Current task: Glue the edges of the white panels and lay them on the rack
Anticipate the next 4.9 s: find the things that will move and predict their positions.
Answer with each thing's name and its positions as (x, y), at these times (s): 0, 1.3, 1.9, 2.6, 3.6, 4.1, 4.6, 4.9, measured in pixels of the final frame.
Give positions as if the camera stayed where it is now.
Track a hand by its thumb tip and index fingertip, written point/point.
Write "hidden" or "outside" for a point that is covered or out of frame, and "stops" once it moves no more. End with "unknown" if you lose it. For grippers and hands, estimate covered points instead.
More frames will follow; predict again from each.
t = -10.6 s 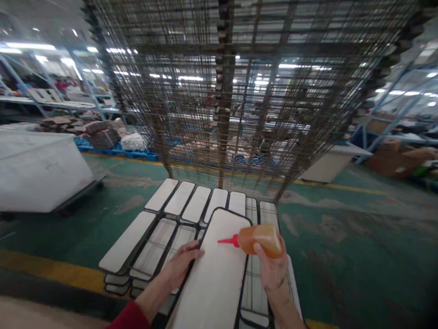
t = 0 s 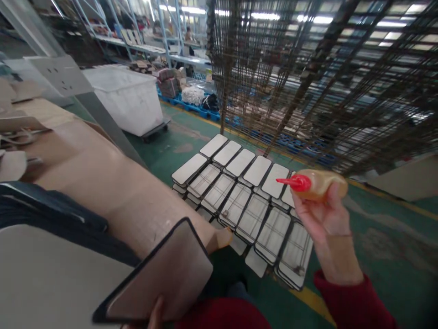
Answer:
amber glue bottle with red nozzle: (316, 185) outside (410, 202) (425, 206) outside outside (420, 213) (435, 218)
white panel with dark trim: hidden (265, 264) (220, 303) (230, 312) (238, 316) (241, 301) (247, 295) (234, 303)
right hand: (333, 177)/(318, 174) outside outside/(391, 171) outside/(390, 163) outside outside outside/(429, 191) outside

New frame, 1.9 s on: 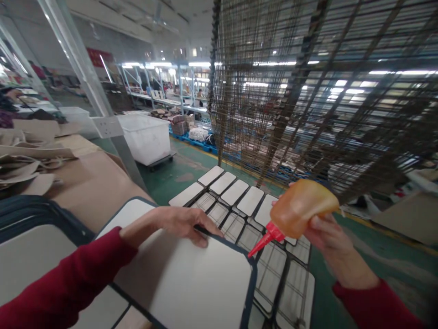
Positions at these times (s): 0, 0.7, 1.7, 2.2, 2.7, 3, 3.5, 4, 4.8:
amber glue bottle with red nozzle: (301, 208) (301, 208) (320, 217) (324, 219) (322, 220) (325, 221) (328, 230) (332, 237) (336, 240)
white panel with dark trim: (181, 274) (185, 273) (190, 277) (194, 269) (199, 268) (189, 270) (185, 268) (186, 265) (188, 254)
left hand: (214, 252)/(231, 248) (212, 257)/(235, 250) (214, 250)/(231, 245) (214, 238)/(231, 234) (214, 232)/(230, 228) (211, 230)/(224, 230) (210, 227)/(225, 224) (209, 227)/(226, 220) (208, 217)/(224, 211)
right hand: (313, 217)/(297, 191) (311, 219)/(292, 185) (334, 225)/(319, 195) (331, 226)/(334, 210) (328, 225)/(329, 206) (332, 229)/(330, 205) (338, 238)/(327, 204) (347, 250)/(324, 204) (349, 251)/(331, 211)

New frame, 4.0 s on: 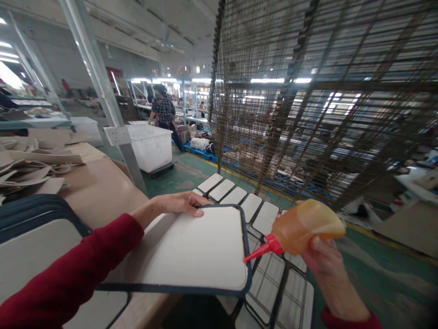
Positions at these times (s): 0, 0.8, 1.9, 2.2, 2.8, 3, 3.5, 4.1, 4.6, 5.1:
amber glue bottle with red nozzle: (306, 227) (310, 230) (317, 228) (313, 220) (298, 223) (296, 223) (293, 225) (292, 229) (296, 235) (297, 241)
white panel with dark trim: (183, 249) (185, 243) (205, 239) (206, 239) (202, 242) (203, 242) (203, 244) (210, 238) (214, 231) (216, 224)
left hand: (204, 218)/(220, 215) (204, 211)/(218, 208) (210, 205)/(217, 197) (209, 205)/(216, 198) (207, 203)/(213, 197) (208, 201)/(212, 196) (210, 198)/(212, 196) (212, 192)/(212, 189) (215, 187)/(218, 184) (213, 186)/(213, 182)
right hand: (314, 234)/(302, 201) (318, 236)/(309, 207) (314, 227)/(325, 221) (311, 220)/(322, 214) (296, 223)/(305, 214) (294, 224)/(302, 216) (292, 228)/(298, 218) (291, 232)/(300, 218) (295, 239)/(301, 221) (297, 246)/(300, 229)

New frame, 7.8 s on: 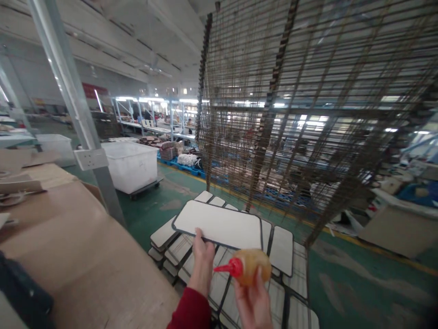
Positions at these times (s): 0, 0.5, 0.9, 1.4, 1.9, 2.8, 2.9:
amber glue bottle with red nozzle: (249, 267) (268, 259) (259, 281) (335, 272) (354, 264) (371, 287) (373, 289)
white panel with dark trim: (218, 227) (245, 236) (229, 252) (207, 265) (212, 287) stops
left hand: (199, 230)/(202, 224) (233, 283)/(234, 270) (243, 232)/(241, 223) (222, 241)/(225, 238) (227, 256)/(234, 251) stops
right hand: (261, 270)/(251, 261) (279, 257)/(266, 251) (269, 280)/(257, 270) (345, 277)/(336, 262) (358, 273)/(358, 252) (384, 302)/(364, 253) (385, 305)/(365, 255)

